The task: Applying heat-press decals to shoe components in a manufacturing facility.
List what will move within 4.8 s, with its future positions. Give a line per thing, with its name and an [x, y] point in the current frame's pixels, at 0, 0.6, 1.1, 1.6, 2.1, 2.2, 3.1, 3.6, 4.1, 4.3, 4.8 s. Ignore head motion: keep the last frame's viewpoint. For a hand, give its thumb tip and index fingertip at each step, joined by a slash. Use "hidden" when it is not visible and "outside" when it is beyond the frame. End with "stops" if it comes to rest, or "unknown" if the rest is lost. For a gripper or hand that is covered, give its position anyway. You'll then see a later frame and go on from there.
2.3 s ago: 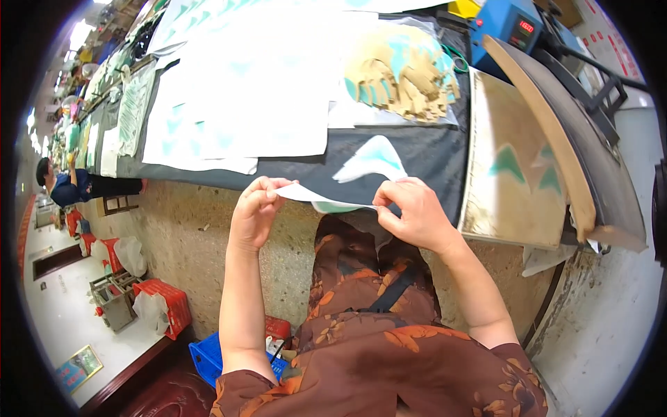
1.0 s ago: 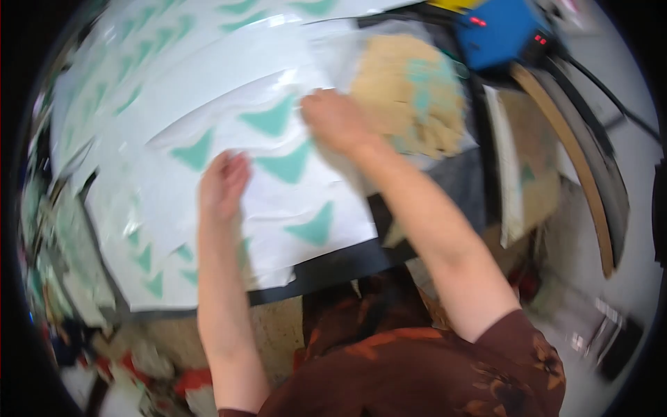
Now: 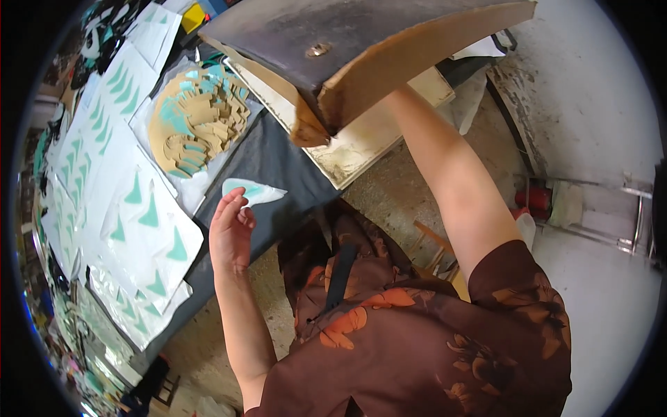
green V-shaped shoe piece with white mesh edge: hidden hidden hidden hidden hidden hidden [145, 260] [131, 267] [141, 269] stops
left hand: [235, 200]/[238, 192] [252, 231]/[254, 224] [259, 226]/[259, 219] [261, 225]/[262, 217] [276, 202]/[275, 194] [286, 194]/[284, 185] [156, 266]/[157, 263] [126, 264]/[128, 260] [138, 269]/[133, 259] [134, 274]/[131, 267] [137, 248]/[138, 242]
right hand: [311, 60]/[312, 42] [291, 67]/[287, 49] [300, 71]/[293, 57] [321, 80]/[312, 69] [346, 94]/[335, 85] [354, 103]/[341, 95] [148, 244]/[142, 240] [147, 272]/[145, 273] [164, 281]/[158, 282] [182, 286]/[177, 287] [405, 119]/[402, 118]

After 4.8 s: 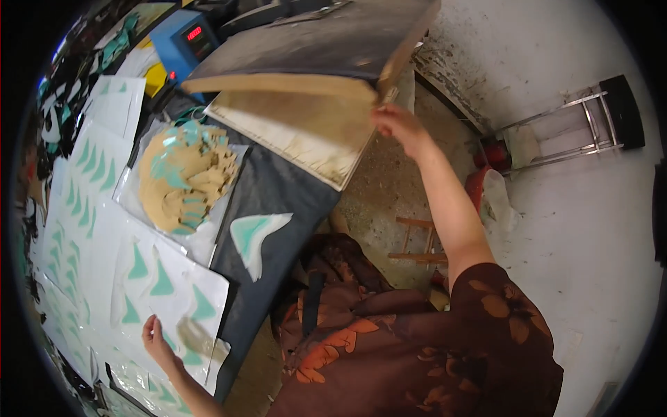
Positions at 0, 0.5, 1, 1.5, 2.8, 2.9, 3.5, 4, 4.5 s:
green V-shaped shoe piece with white mesh edge: [335, 75] [335, 75] [335, 75] [334, 76] [243, 268] [233, 282] [183, 337] [152, 346] [133, 335]
left hand: [156, 320]/[154, 315] [274, 235]/[272, 230] [298, 217]/[294, 213] [307, 208]/[305, 204] [267, 303]/[258, 294] [254, 318]/[242, 309] [186, 364]/[183, 358] [147, 370]/[147, 363] [139, 367]/[139, 360]
right hand: [373, 118]/[370, 118] [366, 80]/[366, 77] [362, 74]/[362, 75] [358, 54]/[348, 58] [268, 235]/[273, 234] [251, 255]/[255, 254] [175, 311]/[180, 310] [147, 319]/[150, 322] [134, 309]/[139, 311]

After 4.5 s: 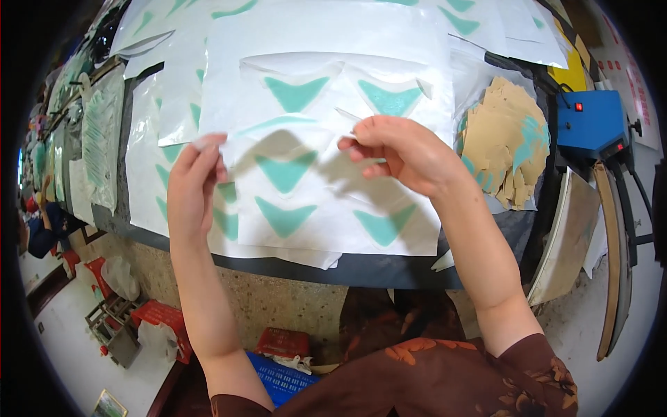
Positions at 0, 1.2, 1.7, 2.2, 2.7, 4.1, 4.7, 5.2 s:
green V-shaped shoe piece with white mesh edge: hidden hidden hidden hidden [571, 237] [560, 341] [440, 360] [395, 333]
left hand: [211, 148]/[222, 140] [248, 108]/[244, 100] [321, 157]/[321, 137] [449, 278]/[445, 256] [449, 322]/[447, 310] [515, 318]/[517, 312] [409, 358]/[419, 342] [378, 343]/[383, 319]
right hand: [360, 131]/[354, 139] [353, 105]/[349, 106] [507, 318]/[502, 310] [585, 253]/[585, 250] [566, 243]/[576, 236] [577, 351]/[574, 348] [512, 349]/[505, 352] [482, 301]/[467, 296]

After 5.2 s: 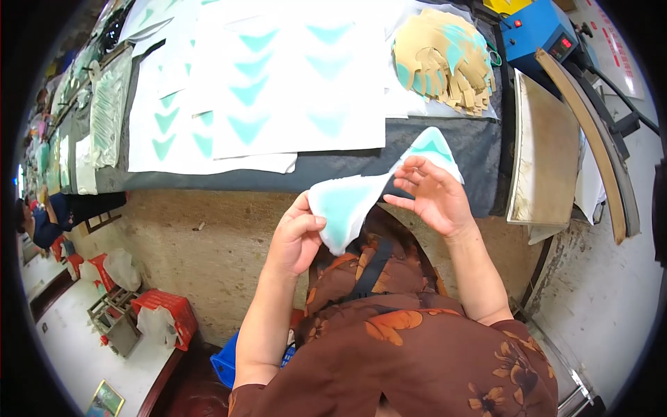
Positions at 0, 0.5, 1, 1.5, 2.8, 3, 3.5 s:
green V-shaped shoe piece with white mesh edge: [340, 206] [304, 172] [226, 138] [209, 111] [316, 88] [318, 87] [293, 71]
left hand: [322, 219]/[327, 194] [285, 196]/[294, 168] [213, 158]/[231, 135] [208, 143]/[226, 123] [322, 120]/[317, 111] [325, 123]/[316, 116] [282, 147]/[274, 132]
right hand: [432, 167]/[413, 163] [364, 165]/[351, 153] [329, 113]/[322, 102] [247, 143]/[238, 124] [343, 84]/[323, 83] [342, 82]/[323, 80] [349, 72]/[330, 62]

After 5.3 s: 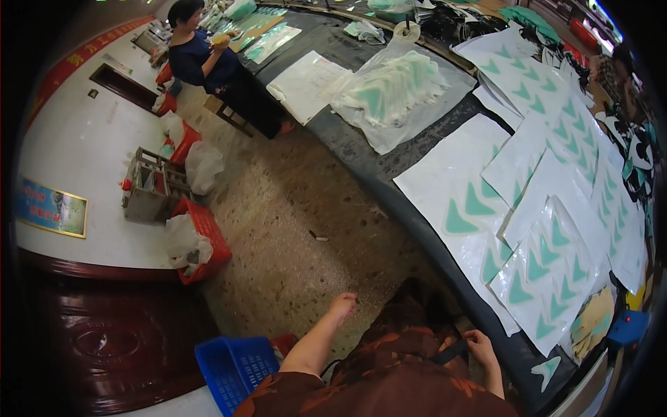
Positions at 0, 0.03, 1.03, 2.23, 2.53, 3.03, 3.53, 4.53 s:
left hand: [355, 302]/[356, 297] [356, 302]/[357, 296] [364, 300]/[365, 293] [367, 297]/[368, 291] [367, 298]/[368, 291] [367, 298]/[369, 290] [367, 297]/[370, 290] [385, 273]/[390, 267]
right hand: [467, 342]/[465, 336] [467, 343]/[465, 337] [467, 358]/[466, 354] [466, 359]/[466, 354] [466, 358]/[465, 354] [465, 358]/[465, 354] [467, 357]/[466, 353] [445, 379]/[445, 377]

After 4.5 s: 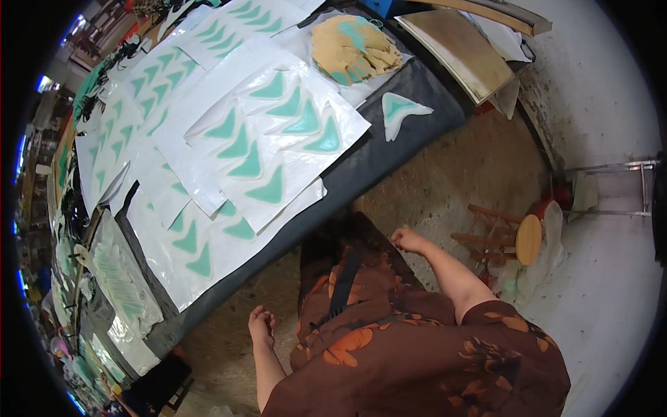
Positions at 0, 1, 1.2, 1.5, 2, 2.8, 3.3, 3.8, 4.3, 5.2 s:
left hand: [265, 314]/[262, 307] [311, 292]/[306, 287] [316, 290]/[309, 285] [333, 306]/[327, 301] [340, 305]/[332, 302] [341, 309]/[335, 305] [281, 276]/[284, 276] [209, 136]/[212, 129] [204, 147]/[204, 137] [228, 218]/[224, 214]
right hand: [394, 242]/[392, 240] [326, 112]/[327, 116] [316, 103]/[316, 106] [283, 85]/[279, 84] [288, 73]/[286, 72] [243, 105]/[234, 98] [442, 60]/[450, 52] [415, 148]/[411, 143] [411, 124]/[418, 111] [429, 126]/[432, 115]

